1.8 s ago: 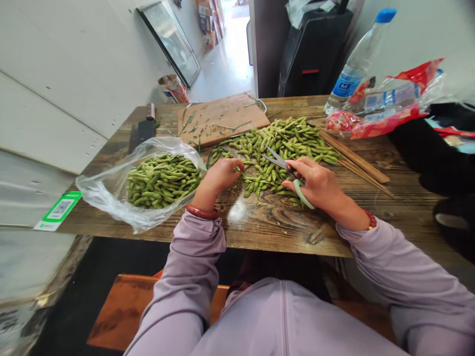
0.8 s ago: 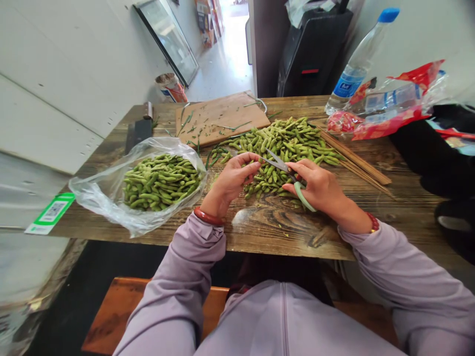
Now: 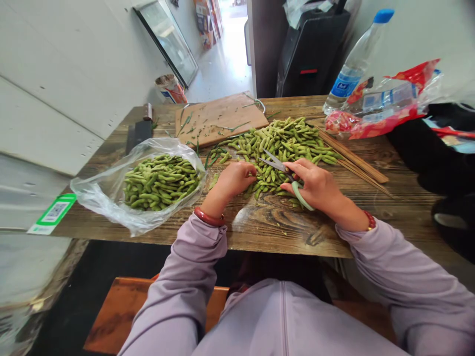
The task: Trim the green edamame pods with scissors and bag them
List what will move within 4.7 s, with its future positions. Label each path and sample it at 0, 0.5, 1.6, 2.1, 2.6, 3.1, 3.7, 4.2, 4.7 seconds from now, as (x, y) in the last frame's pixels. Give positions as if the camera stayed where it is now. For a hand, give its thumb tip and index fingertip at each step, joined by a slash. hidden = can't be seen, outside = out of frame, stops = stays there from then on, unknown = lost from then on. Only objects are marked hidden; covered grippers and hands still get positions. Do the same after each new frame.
handful of green edamame pods: (247, 174) (245, 167) (252, 171) (251, 172) (249, 171) (258, 175) stops
left hand: (254, 178)/(256, 178) (260, 168)/(256, 168) (274, 173)/(272, 175) (272, 176)/(269, 176) (262, 164)/(256, 163) (273, 171)/(265, 171) stops
right hand: (283, 184)/(280, 167) (283, 184)/(279, 166) (280, 191)/(277, 176) (280, 192)/(277, 178) (280, 188)/(280, 168) (278, 189)/(278, 169) (277, 193)/(277, 170) (279, 190)/(279, 175) (278, 190)/(279, 175)

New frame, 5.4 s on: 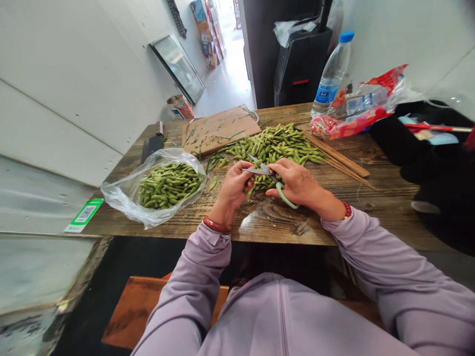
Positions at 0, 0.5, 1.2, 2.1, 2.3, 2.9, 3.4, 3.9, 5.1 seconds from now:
scissors with pale green handles: (272, 176) (270, 179) (268, 184) (273, 181) (274, 178) (276, 174) (280, 170) (280, 170) (274, 179)
handful of green edamame pods: (246, 178) (251, 188) (251, 189) (230, 203) (211, 197) hidden hidden hidden hidden
left hand: (260, 168)/(251, 170) (263, 180)/(260, 180) (263, 182)/(258, 184) (242, 191)/(243, 187) (218, 180)/(215, 186) (199, 171)/(201, 172) (247, 192)/(244, 195) (255, 172)/(253, 171) (265, 173)/(264, 175)
right hand: (267, 192)/(266, 170) (264, 197)/(262, 177) (261, 199)/(261, 183) (266, 191)/(266, 178) (268, 187)/(268, 176) (269, 184)/(269, 170) (271, 179)/(271, 165) (271, 178)/(271, 163) (266, 191)/(266, 174)

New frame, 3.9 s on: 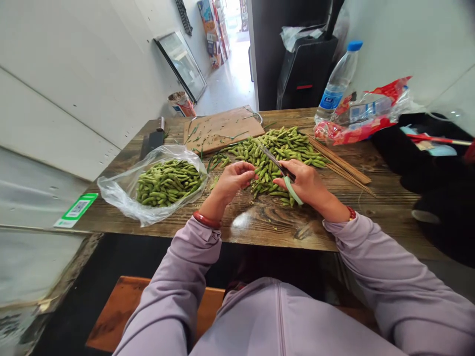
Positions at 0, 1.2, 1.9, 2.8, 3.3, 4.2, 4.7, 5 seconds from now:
scissors with pale green handles: (284, 172) (277, 181) (280, 176) (277, 178) (278, 179) (285, 172) stops
handful of green edamame pods: (250, 174) (255, 174) (253, 172) (254, 173) (252, 170) (258, 185) (255, 181) (254, 178)
left hand: (258, 173)/(257, 171) (269, 175)/(267, 177) (258, 169)/(255, 167) (266, 174)/(266, 175) (262, 170)/(258, 174) (264, 186)/(264, 188) (239, 162)/(244, 163) (253, 166)/(259, 166)
right hand: (274, 180)/(274, 165) (268, 192)/(269, 175) (272, 187)/(273, 168) (269, 193)/(269, 172) (272, 188)/(272, 174) (277, 180)/(277, 168) stops

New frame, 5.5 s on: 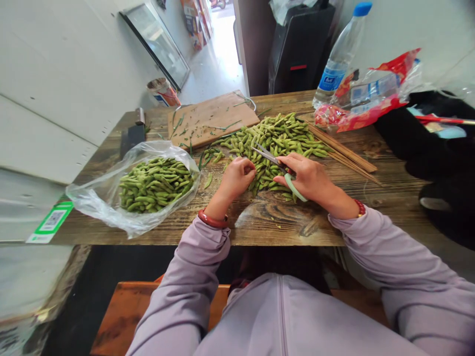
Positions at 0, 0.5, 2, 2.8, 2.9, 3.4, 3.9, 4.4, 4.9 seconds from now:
left hand: (254, 172)/(254, 173) (261, 165)/(259, 166) (268, 170)/(268, 170) (255, 163)/(250, 160) (259, 165)/(252, 163) (262, 164)/(256, 167) (249, 155)/(246, 161) (262, 176)/(259, 177) (256, 171)/(254, 169)
right hand: (275, 178)/(275, 163) (273, 184)/(271, 165) (270, 186)/(269, 169) (270, 187)/(269, 164) (269, 186)/(269, 163) (270, 183)/(271, 165) (271, 182)/(272, 166) (274, 179)/(273, 164) (275, 178)/(274, 162)

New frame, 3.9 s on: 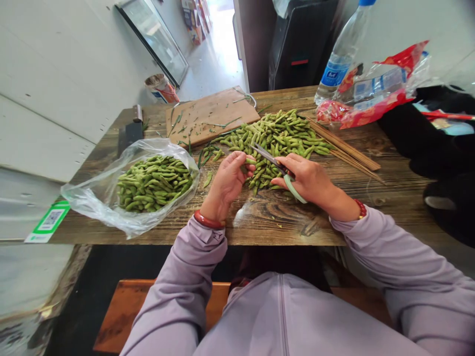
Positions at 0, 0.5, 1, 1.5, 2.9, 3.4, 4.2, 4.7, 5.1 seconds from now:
handful of green edamame pods: (247, 165) (256, 173) (246, 166) (251, 166) (247, 167) (250, 168) (244, 169) (260, 173) (250, 167)
left hand: (250, 153)/(246, 159) (262, 174)/(259, 175) (257, 169)/(254, 167) (267, 166)/(266, 167) (255, 161)/(249, 159) (262, 166)/(256, 164) (249, 153)/(245, 160) (266, 175)/(267, 174) (263, 163)/(258, 165)

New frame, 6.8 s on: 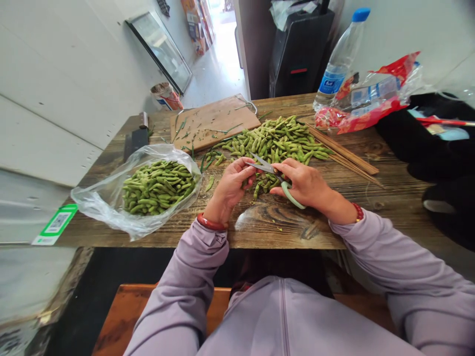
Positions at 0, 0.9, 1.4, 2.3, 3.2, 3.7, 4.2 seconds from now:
handful of green edamame pods: (247, 173) (235, 172) (253, 170) (252, 169) (247, 170) stops
left hand: (260, 168)/(255, 166) (242, 154)/(239, 163) (258, 169)/(260, 169) (258, 168)/(258, 163) (256, 164)/(254, 162) (252, 165)/(253, 158) (255, 165)/(250, 166)
right hand: (272, 190)/(270, 169) (275, 181)/(276, 165) (275, 182)/(275, 167) (276, 182)/(274, 167) (275, 185)/(273, 170) stops

